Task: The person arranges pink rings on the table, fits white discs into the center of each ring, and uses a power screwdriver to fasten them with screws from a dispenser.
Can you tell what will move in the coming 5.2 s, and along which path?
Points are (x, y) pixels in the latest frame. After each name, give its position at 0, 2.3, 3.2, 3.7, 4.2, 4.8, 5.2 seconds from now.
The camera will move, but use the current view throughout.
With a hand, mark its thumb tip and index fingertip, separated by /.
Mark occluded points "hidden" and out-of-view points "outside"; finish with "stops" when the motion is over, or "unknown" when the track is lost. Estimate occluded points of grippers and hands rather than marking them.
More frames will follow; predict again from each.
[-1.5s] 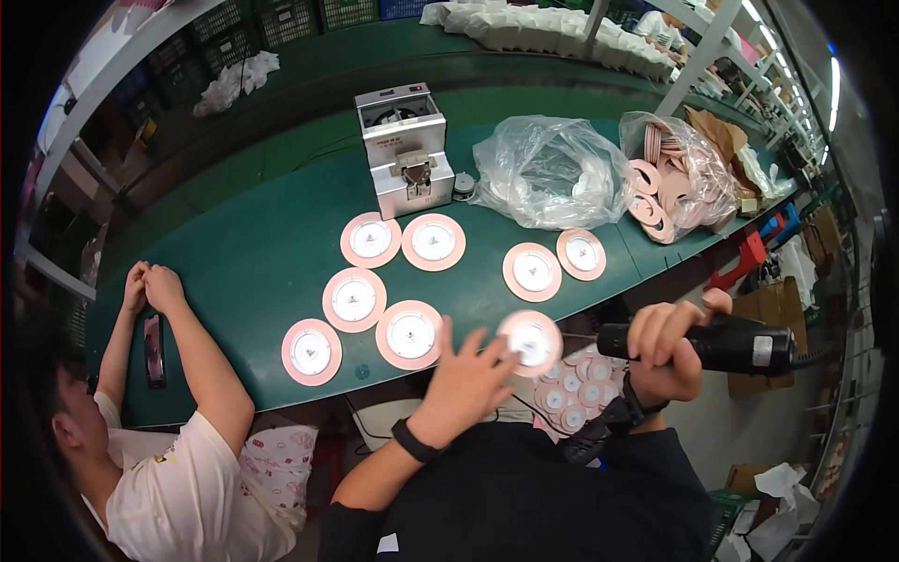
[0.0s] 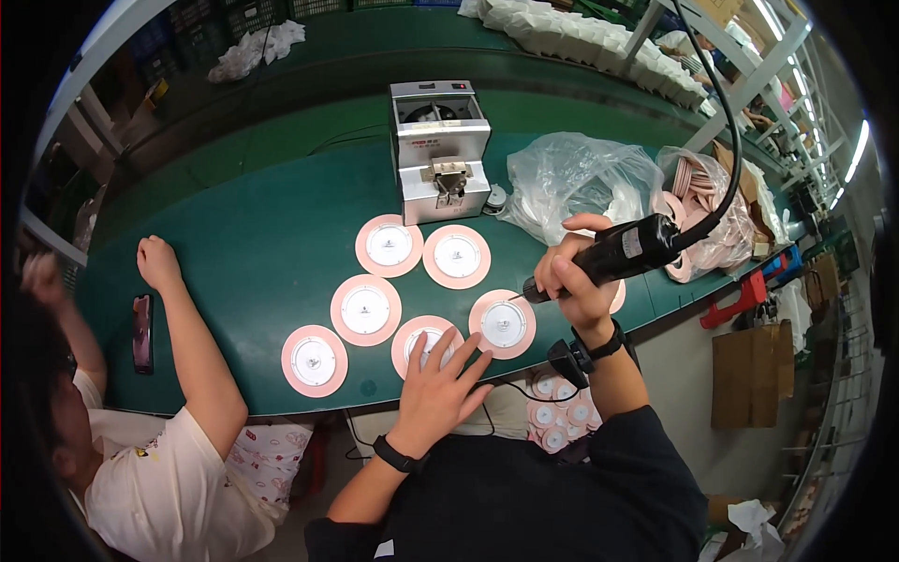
black power screwdriver: (607, 257) (552, 282) (554, 274) (553, 200) (514, 118) (625, 290) (613, 284)
right hand: (558, 264)/(570, 217) (484, 307)/(498, 277) (487, 300)/(505, 280) (482, 225)/(501, 205) (457, 134)/(470, 119) (579, 289)/(593, 265) (557, 291)/(572, 274)

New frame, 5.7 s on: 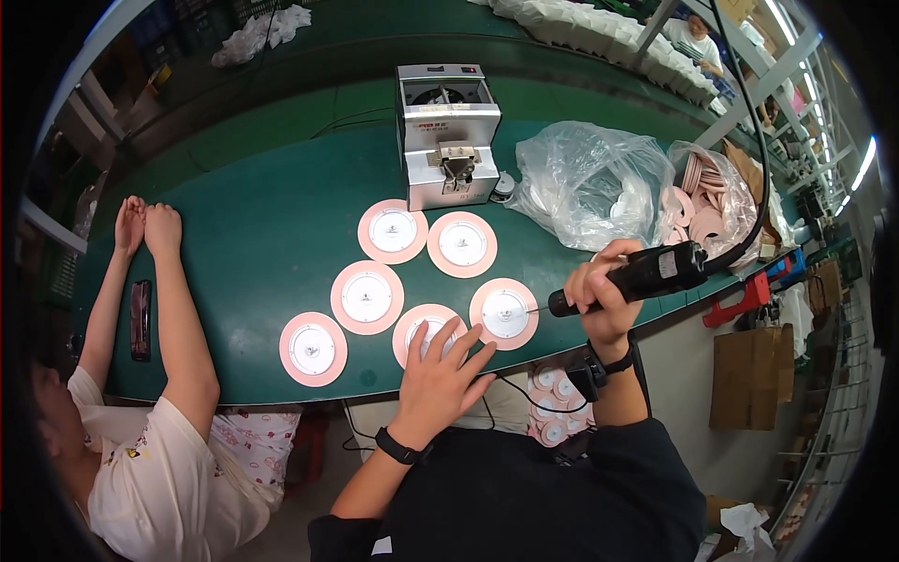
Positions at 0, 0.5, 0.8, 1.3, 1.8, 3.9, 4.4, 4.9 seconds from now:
black power screwdriver: (635, 278) (638, 263) (624, 268) (646, 188) (538, 106) (618, 311) (621, 290) (619, 295)
right hand: (594, 274)/(605, 252) (614, 256)/(622, 232) (576, 272)/(596, 251) (584, 173)/(604, 123) (479, 129)/(489, 99) (559, 308)/(584, 283) (570, 290)/(591, 264) (564, 295)/(587, 267)

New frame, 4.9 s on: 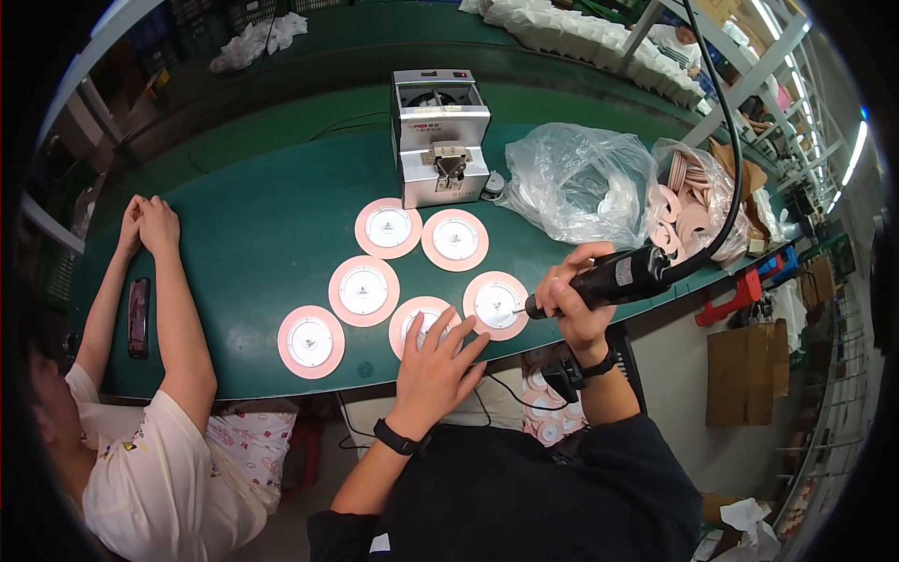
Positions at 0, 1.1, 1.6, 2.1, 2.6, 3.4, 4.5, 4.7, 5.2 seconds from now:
black power screwdriver: (607, 281) (637, 316) (636, 315) (643, 316) (646, 317) (612, 305) (692, 348) (719, 373) (576, 112)
pink ring with white disc: hidden (496, 305) (496, 305) (496, 305) (496, 305) (496, 305) (522, 318) (588, 357) hidden
pink ring with white disc: (424, 330) (424, 330) (424, 330) (424, 330) (424, 330) (424, 330) (424, 330) (424, 330) (477, 327)
right hand: (554, 282)/(575, 256) (598, 327)/(609, 293) (599, 327)/(609, 294) (606, 326)/(616, 295) (606, 329)/(620, 294) (558, 306)/(581, 278) (667, 348)/(687, 298) (720, 390)/(751, 340) (505, 114)/(526, 75)

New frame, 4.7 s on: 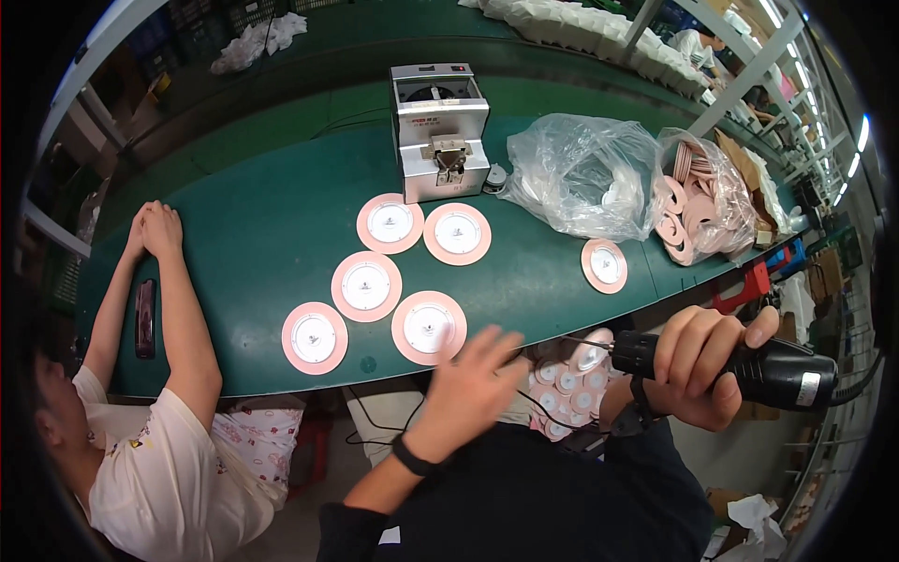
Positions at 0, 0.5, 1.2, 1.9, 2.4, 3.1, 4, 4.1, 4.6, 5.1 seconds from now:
black power screwdriver: (723, 368) (571, 102) (604, 261) (577, 263) (588, 189) (583, 193) (540, 237) (541, 238) (495, 72) (573, 247)
pink ring with white disc: (428, 327) (479, 321) (477, 313) stops
left hand: (509, 391)/(520, 362) (476, 363)/(480, 331) (475, 353)/(461, 299) unknown
right hand: (724, 386)/(756, 333) (499, 106)/(518, 65) (542, 275)/(557, 227) (513, 283)/(528, 253) (520, 213)/(529, 168) (508, 212)/(518, 160) (470, 268)/(480, 236) (471, 270)/(480, 234) (445, 86)/(451, 54) (505, 271)/(510, 215)

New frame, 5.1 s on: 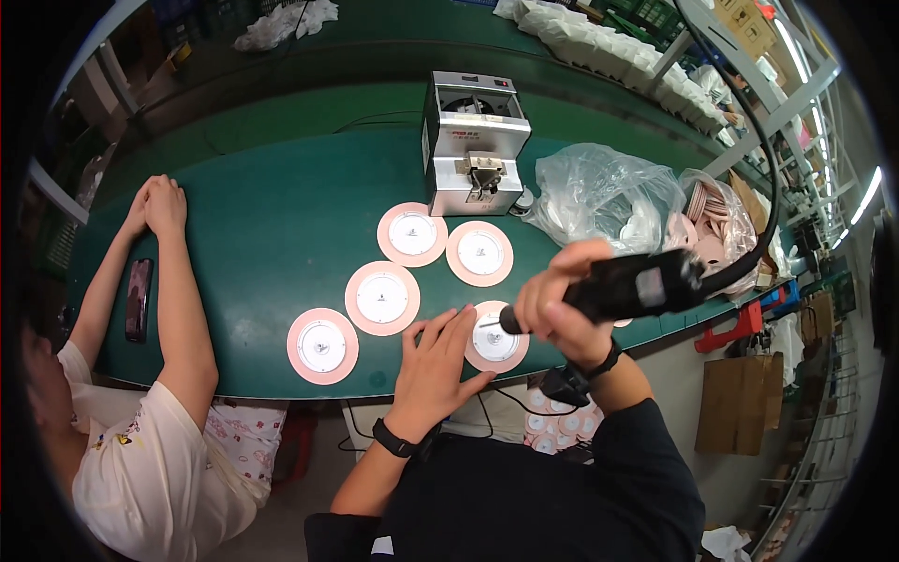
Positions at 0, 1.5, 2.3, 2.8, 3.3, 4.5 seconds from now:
black power screwdriver: (615, 291) (536, 100) (631, 252) (618, 351) (600, 360) (680, 374)
left hand: (488, 374)/(473, 309) (492, 374)/(476, 309) (493, 375)/(476, 311) (490, 375)/(475, 312) (487, 374)/(474, 312) (418, 360)/(391, 319)
right hand: (546, 306)/(557, 250) (489, 100)/(497, 79) (569, 257)/(584, 210) (560, 365)/(579, 328) (529, 369)/(547, 342) (656, 383)/(673, 344)

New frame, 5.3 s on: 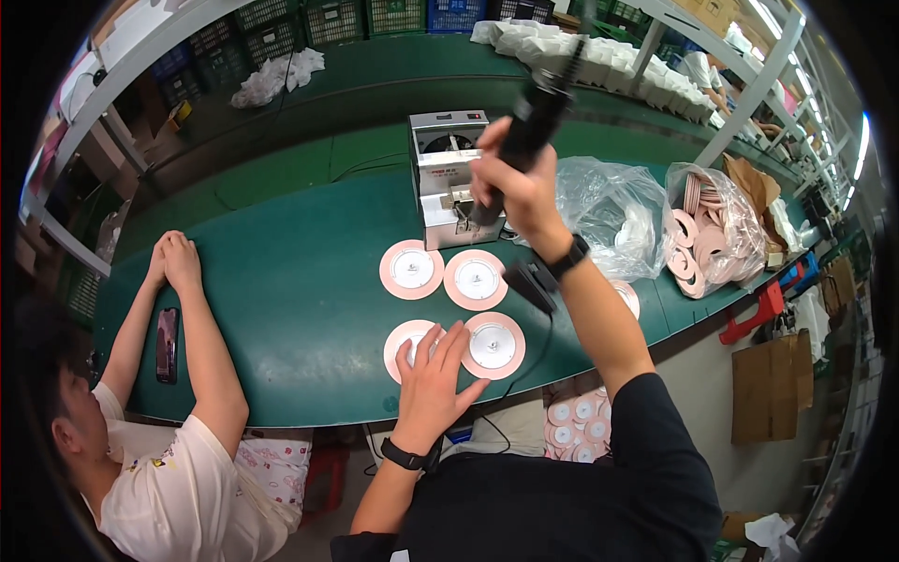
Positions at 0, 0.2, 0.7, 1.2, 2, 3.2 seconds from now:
black power screwdriver: (524, 138) (603, 267) (590, 286) (573, 284) (504, 133) (546, 216)
right hand: (476, 165)/(484, 142) (546, 281)/(557, 237) (531, 299)/(546, 275) (512, 304)/(529, 283) (459, 159)/(469, 138) (479, 240)/(489, 208)

